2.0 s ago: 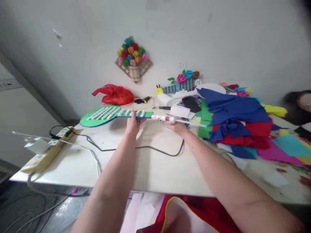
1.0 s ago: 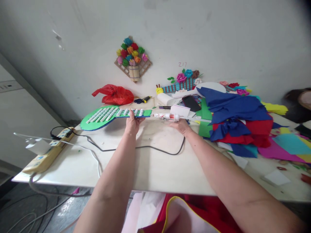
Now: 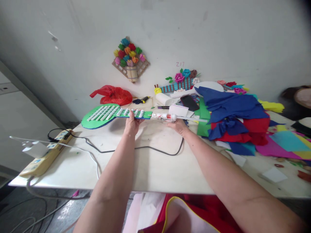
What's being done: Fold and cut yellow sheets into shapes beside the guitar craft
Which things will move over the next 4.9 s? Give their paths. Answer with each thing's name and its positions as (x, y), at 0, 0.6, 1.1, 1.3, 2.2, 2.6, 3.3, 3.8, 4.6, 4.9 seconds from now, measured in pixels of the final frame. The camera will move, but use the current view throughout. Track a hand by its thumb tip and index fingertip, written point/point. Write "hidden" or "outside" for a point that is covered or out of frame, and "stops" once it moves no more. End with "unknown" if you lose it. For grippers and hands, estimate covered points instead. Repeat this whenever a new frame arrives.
green and blue guitar craft: (111, 113) (110, 113) (111, 113) (112, 113) (115, 112) (111, 112) (120, 105) (130, 102) (141, 102) (143, 103)
white hot glue gun: (166, 117) (168, 115) (166, 117) (166, 118) (168, 115) (169, 115) (152, 118) (153, 118) stops
left hand: (131, 109)/(136, 110) (131, 109)/(136, 110) (131, 109)/(136, 111) (130, 109)/(136, 111) (131, 109)/(137, 110) (128, 109)/(135, 109) (128, 109)/(139, 110) (135, 111)/(147, 113) (142, 114)/(152, 116) (143, 116)/(153, 117)
right hand: (167, 124)/(164, 121) (169, 122)/(166, 120) (167, 124)/(165, 121) (168, 124)/(165, 122) (169, 121)/(167, 118) (169, 120)/(170, 116) (153, 122)/(152, 117) unknown

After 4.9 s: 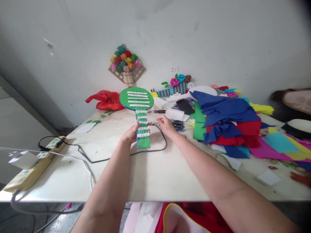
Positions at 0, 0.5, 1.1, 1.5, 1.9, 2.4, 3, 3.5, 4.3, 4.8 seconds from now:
green and blue guitar craft: (139, 108) (141, 108) (143, 108) (146, 106) (155, 107) (159, 109) (161, 111) (169, 109) (165, 111) (158, 111)
left hand: (138, 121)/(149, 122) (139, 121)/(150, 123) (139, 123)/(151, 124) (137, 121)/(153, 123) (143, 122)/(158, 127) (145, 122)/(160, 126) (140, 116)/(160, 130) (154, 125)/(153, 123) (150, 119)/(149, 114) (142, 118)/(142, 116)
right hand: (158, 120)/(157, 120) (160, 120)/(155, 118) (155, 120)/(153, 122) (158, 118)/(150, 118) (162, 116)/(159, 117) (161, 116)/(157, 116) (159, 117)/(154, 115) (158, 114)/(156, 110) (153, 116)/(150, 114) (152, 128)/(150, 119)

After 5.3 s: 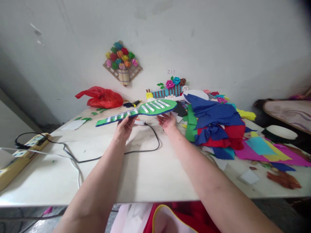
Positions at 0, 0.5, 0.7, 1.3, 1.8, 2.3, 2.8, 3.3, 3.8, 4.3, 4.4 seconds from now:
green and blue guitar craft: (145, 110) (146, 115) (145, 114) (140, 112) (139, 112) (138, 112) (140, 114) (139, 112) (137, 111) stops
left hand: (128, 116)/(129, 115) (131, 118)/(130, 114) (129, 117)/(130, 114) (130, 115)/(130, 117) (137, 118)/(135, 116) (137, 120)/(133, 118) (138, 122)/(133, 120) (140, 119)/(135, 113) (137, 119)/(133, 115) (134, 119)/(131, 115) (134, 119)/(131, 115)
right hand: (170, 113)/(162, 114) (174, 107)/(169, 113) (172, 108)/(171, 114) (168, 108)/(165, 113) (164, 110)/(161, 113) (164, 110)/(159, 115) (166, 110)/(164, 112) (164, 111)/(163, 110) (162, 111)/(159, 110) (170, 110)/(165, 114) (170, 110)/(166, 115)

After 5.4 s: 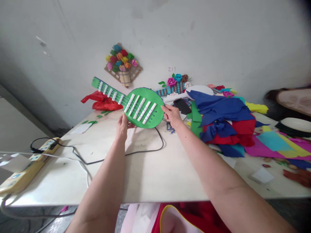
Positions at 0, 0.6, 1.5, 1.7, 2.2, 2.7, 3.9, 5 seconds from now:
green and blue guitar craft: (136, 106) (124, 117) (131, 118) (128, 118) (129, 118) (131, 119) (139, 124) (140, 124)
right hand: (162, 106)/(159, 106) (158, 117)/(155, 111) (164, 119)/(160, 112) (164, 120)/(158, 113) (163, 121)/(158, 113) (167, 117)/(163, 113) (150, 111)/(148, 112) (149, 117)/(147, 118)

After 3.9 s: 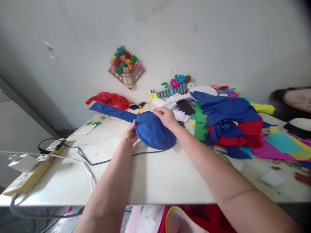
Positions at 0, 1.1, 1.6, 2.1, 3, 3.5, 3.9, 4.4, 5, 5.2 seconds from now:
green and blue guitar craft: (143, 125) (144, 125) (138, 121) (130, 119) (139, 101) (144, 112) (135, 102) (124, 119) (126, 120) (127, 121)
left hand: (136, 120)/(139, 114) (134, 118)/(138, 113) (126, 117)/(131, 112) (117, 118)/(123, 113) (128, 116)/(131, 122) (134, 118)/(135, 125) (124, 115)/(131, 116) (109, 118)/(124, 111) (114, 116)/(125, 111) (114, 118)/(125, 111)
right hand: (154, 112)/(152, 113) (153, 118)/(151, 119) (162, 109)/(161, 109) (164, 119)/(158, 111) (157, 117)/(161, 120) (156, 119)/(157, 123) (150, 117)/(154, 123) (154, 126)/(154, 123) (153, 132)/(140, 119) (153, 131)/(136, 125)

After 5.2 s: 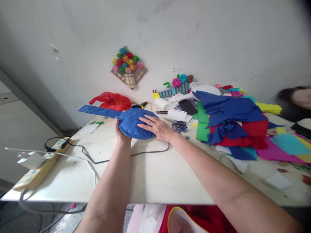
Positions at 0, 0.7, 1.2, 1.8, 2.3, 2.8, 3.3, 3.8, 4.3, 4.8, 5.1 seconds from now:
green and blue guitar craft: (129, 120) (134, 105) (145, 107) (116, 112) (113, 115) (120, 116) (125, 118) (125, 122) stops
white hot glue gun: hidden hidden hidden (147, 124) (145, 122) (147, 115) stops
left hand: (117, 117)/(127, 111) (123, 115)/(129, 115) (138, 118)/(139, 116) (116, 120)/(115, 120) (113, 124)/(113, 124) (117, 123)/(118, 125) (119, 124)/(119, 126) (114, 130)/(111, 131) (152, 113)/(153, 118) (167, 118)/(165, 123) (166, 119)/(165, 125)
right hand: (155, 131)/(138, 125) (153, 115)/(152, 111) (158, 111)/(159, 111) (157, 118)/(156, 119) (149, 124)/(149, 122) (150, 116)/(150, 116) (150, 114)/(150, 114) (152, 116)/(154, 118) (160, 113)/(161, 121) (165, 115)/(168, 126) (165, 117)/(169, 128)

